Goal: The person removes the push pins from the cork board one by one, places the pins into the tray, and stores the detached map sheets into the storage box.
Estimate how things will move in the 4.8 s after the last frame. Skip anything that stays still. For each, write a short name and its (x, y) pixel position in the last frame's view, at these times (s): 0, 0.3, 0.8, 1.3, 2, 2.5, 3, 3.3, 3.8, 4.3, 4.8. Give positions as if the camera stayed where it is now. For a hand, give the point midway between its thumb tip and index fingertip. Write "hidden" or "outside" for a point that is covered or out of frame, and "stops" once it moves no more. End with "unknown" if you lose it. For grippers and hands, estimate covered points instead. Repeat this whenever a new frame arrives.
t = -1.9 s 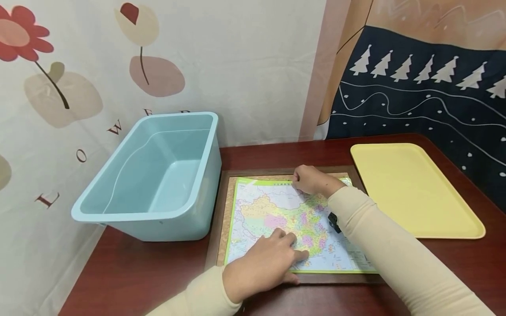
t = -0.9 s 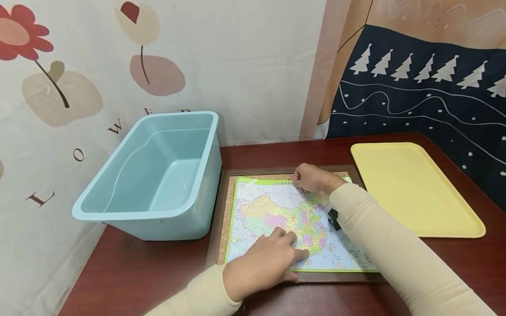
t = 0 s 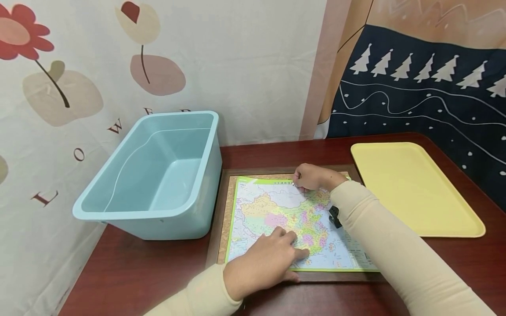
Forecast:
small push pin: (294, 183) (294, 183) (294, 183) (294, 183) (294, 183) (293, 182) (294, 182) (294, 183) (294, 184) (298, 186) (312, 186)
right hand: (289, 186) (289, 185) (288, 186) (288, 186) (288, 187) (289, 187) (289, 186) (289, 187) (288, 187) (291, 187) (305, 186)

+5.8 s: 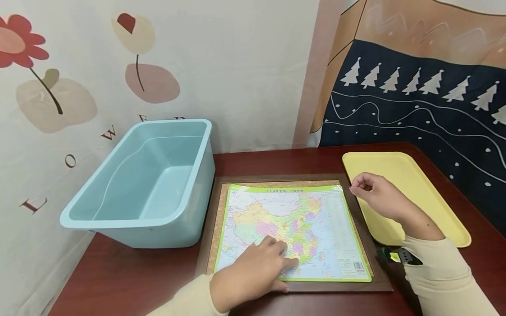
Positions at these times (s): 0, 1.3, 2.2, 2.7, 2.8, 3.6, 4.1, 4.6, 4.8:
small push pin: (351, 189) (364, 201) (364, 204) (364, 202) stops
right hand: (345, 189) (359, 202) (359, 205) (359, 204) (358, 203) (358, 200) (357, 199) (359, 195) (358, 188)

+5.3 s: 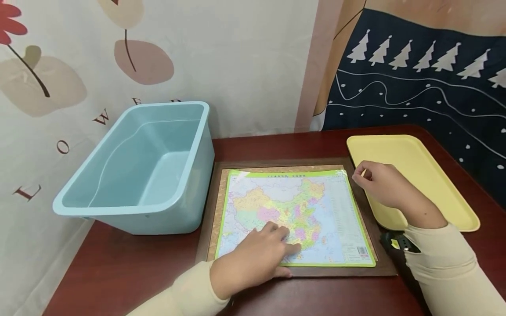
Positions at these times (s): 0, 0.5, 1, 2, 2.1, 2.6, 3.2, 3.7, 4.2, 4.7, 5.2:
green-bordered map sheet: (290, 215) (290, 215) (290, 215) (291, 215) (292, 215) (294, 215) (295, 215) (296, 210) (299, 171) (304, 139) (282, 148)
left hand: (291, 264) (290, 264) (291, 263) (291, 263) (291, 262) (289, 255) (207, 209) (199, 210) stops
right hand: (348, 179) (346, 188) (345, 187) (342, 182) (341, 181) (340, 176) (342, 172) (343, 163) (361, 142) (373, 134) (353, 142)

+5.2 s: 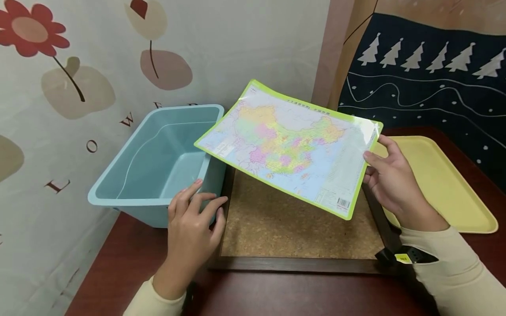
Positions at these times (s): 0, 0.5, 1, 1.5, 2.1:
green-bordered map sheet: (293, 146) (279, 152) (261, 144) (250, 138) (221, 137)
right hand: (362, 141) (349, 139) (326, 127) (310, 115) (277, 102)

